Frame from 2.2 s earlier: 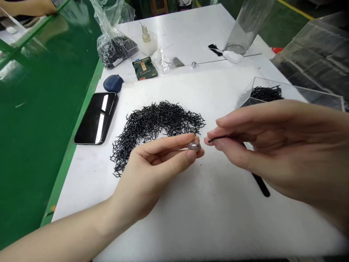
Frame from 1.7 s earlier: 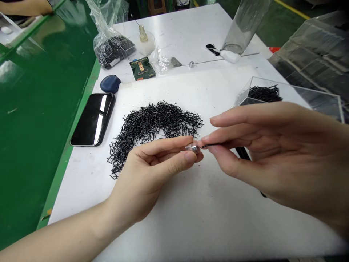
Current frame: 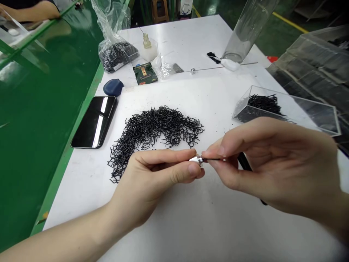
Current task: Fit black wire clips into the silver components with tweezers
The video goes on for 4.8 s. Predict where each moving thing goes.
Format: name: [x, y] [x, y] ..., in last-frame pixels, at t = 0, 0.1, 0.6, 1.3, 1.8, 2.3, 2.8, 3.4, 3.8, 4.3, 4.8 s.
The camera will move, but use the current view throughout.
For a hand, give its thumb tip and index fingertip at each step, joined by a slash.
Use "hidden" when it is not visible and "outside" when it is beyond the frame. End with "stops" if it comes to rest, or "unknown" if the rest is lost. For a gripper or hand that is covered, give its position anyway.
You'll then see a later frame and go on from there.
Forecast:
small silver metal component: [197, 160] [197, 160] [198, 162] [197, 163] [197, 160] [194, 155] [198, 170] [200, 188] stops
black forked wire clip: [213, 159] [213, 160] [213, 161] [213, 161] [212, 158] [214, 149] [216, 140] [218, 141] [214, 144] [215, 147] [216, 148]
left hand: [220, 165]/[198, 155] [220, 166]/[198, 158] [220, 166]/[198, 157] [219, 168]/[199, 158] [216, 165]/[197, 155] [211, 159]/[195, 149] [207, 178]/[211, 174] [208, 194]/[212, 191] [198, 197]/[230, 154] [191, 188]/[238, 155] [192, 197]/[247, 159]
right hand: [212, 158]/[218, 164] [212, 159]/[219, 166] [213, 159]/[221, 166] [213, 159]/[220, 168] [206, 161]/[220, 163] [204, 152]/[221, 148] [204, 148]/[229, 130] [208, 140]/[220, 133] [205, 150]/[219, 136] [206, 153]/[224, 137] [204, 157]/[224, 143]

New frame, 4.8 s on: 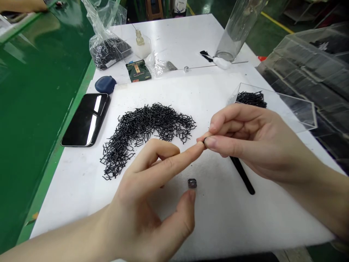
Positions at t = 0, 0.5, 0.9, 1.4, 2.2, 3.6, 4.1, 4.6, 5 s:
small silver metal component: [192, 183] [192, 183] [192, 183] [192, 183] [192, 183] [192, 183] [203, 178] [192, 178] [189, 175]
black forked wire clip: [204, 142] [203, 140] [193, 162] [188, 157] [189, 158] hidden hidden hidden hidden
black tweezers: [240, 169] [240, 169] [240, 169] [240, 169] [240, 169] [240, 169] [240, 169] [284, 93] [234, 126]
left hand: [184, 190]/[231, 150] [177, 170]/[215, 144] [196, 168]/[205, 157] [191, 163]/[194, 158] [193, 162]/[187, 163] [183, 179]/[198, 167] [184, 177]/[195, 180] [188, 178]/[189, 185] [188, 179]/[189, 190]
right hand: [194, 151]/[212, 137] [196, 145]/[208, 132] [185, 175]/[196, 153] [185, 183]/[190, 162] [182, 177]/[187, 168] [277, 83]/[281, 84] [223, 154]/[228, 145] [240, 82]/[217, 108] [195, 135]/[188, 136]

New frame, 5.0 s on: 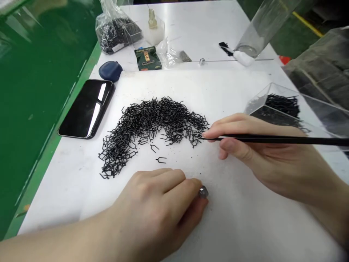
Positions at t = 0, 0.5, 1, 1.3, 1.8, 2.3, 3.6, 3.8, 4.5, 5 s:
small silver metal component: [203, 191] [203, 193] [204, 193] [204, 192] [197, 180] stops
black tweezers: [278, 140] [256, 133] [253, 135] [253, 135] [254, 148] [250, 160] [247, 155] [255, 142] [259, 131] [257, 131]
left hand: [196, 190]/[195, 201] [199, 187]/[196, 195] [200, 185]/[196, 195] [201, 189]/[197, 199] [197, 184]/[192, 192] [188, 179]/[186, 192] [188, 180]/[187, 192] [190, 180]/[188, 193] [188, 178]/[185, 194] [187, 177]/[184, 198]
right hand: [210, 141]/[203, 140] [210, 142]/[208, 142] [212, 143]/[207, 142] [212, 142]/[206, 141] [213, 172]/[210, 175] [214, 182]/[206, 182] [212, 178]/[206, 180] [215, 151]/[220, 146] [211, 140]/[212, 140] [209, 138]/[211, 141]

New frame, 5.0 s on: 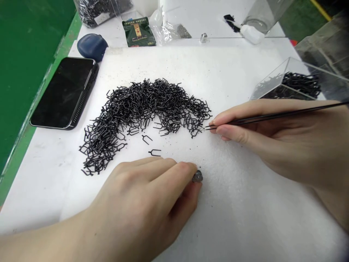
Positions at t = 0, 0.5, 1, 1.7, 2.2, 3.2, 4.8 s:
small silver metal component: [197, 176] [197, 175] [198, 175] [198, 175] [198, 175] [198, 175] [204, 180]
black tweezers: [278, 115] [281, 110] [269, 151] [266, 152] [266, 153] [265, 152] [236, 177]
left hand: [186, 172]/[181, 194] [186, 174]/[179, 196] [184, 173]/[181, 193] [187, 175]/[184, 191] [189, 174]/[187, 188] [190, 173]/[187, 184] [195, 183]/[191, 187]
right hand: [211, 127]/[215, 130] [217, 127]/[225, 129] [213, 178]/[210, 182] [216, 183]/[211, 177] [217, 181]/[212, 180] [219, 178]/[215, 176] [230, 139]/[218, 151]

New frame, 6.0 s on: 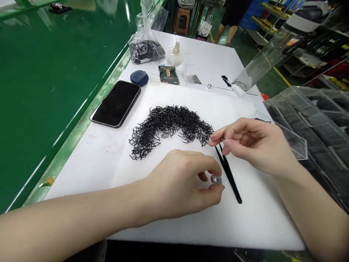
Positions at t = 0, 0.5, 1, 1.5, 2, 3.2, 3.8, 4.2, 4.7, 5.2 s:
small silver metal component: [216, 179] [215, 155] [213, 145] [216, 138] [217, 139] [215, 145] [217, 148] [217, 147] [219, 147] [219, 144]
black forked wire clip: [219, 141] [231, 136] [235, 139] [232, 139] [225, 143] [226, 148] [227, 152] [227, 152] [230, 151] [232, 146]
left hand: [214, 185]/[217, 183] [217, 167]/[228, 153] [225, 160]/[218, 142] [236, 143]/[215, 134] [239, 144]/[218, 136] [230, 154]/[216, 143] [234, 157]/[218, 145] [237, 158]/[219, 146] [238, 165]/[219, 146] [239, 156]/[221, 143]
right hand: [217, 140]/[229, 146] [227, 139]/[232, 140] [231, 140]/[245, 122] [224, 145]/[252, 130] [221, 145]/[249, 141] [222, 150]/[245, 146] [221, 153]/[241, 151] [224, 152]/[243, 152] [225, 151]/[244, 150] [224, 150]/[254, 145]

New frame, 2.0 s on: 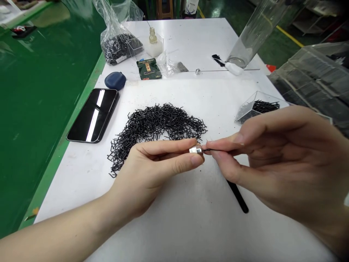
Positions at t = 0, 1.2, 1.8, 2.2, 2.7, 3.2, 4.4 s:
small silver metal component: [196, 149] [197, 156] [198, 160] [198, 160] [199, 160] [198, 157] hidden
black forked wire clip: [210, 150] [212, 157] [214, 161] [214, 162] [216, 161] [217, 156] hidden
left hand: [223, 156]/[200, 142] [217, 167]/[198, 152] [221, 171]/[199, 156] [224, 173]/[200, 157] [227, 184]/[199, 159] [225, 173]/[201, 155] [193, 202]/[206, 216]
right hand: [209, 150]/[237, 150] [210, 157]/[233, 157] [210, 161]/[228, 165] [214, 159]/[231, 166] [214, 157]/[230, 165] [210, 159]/[243, 157] [233, 146]/[252, 146]

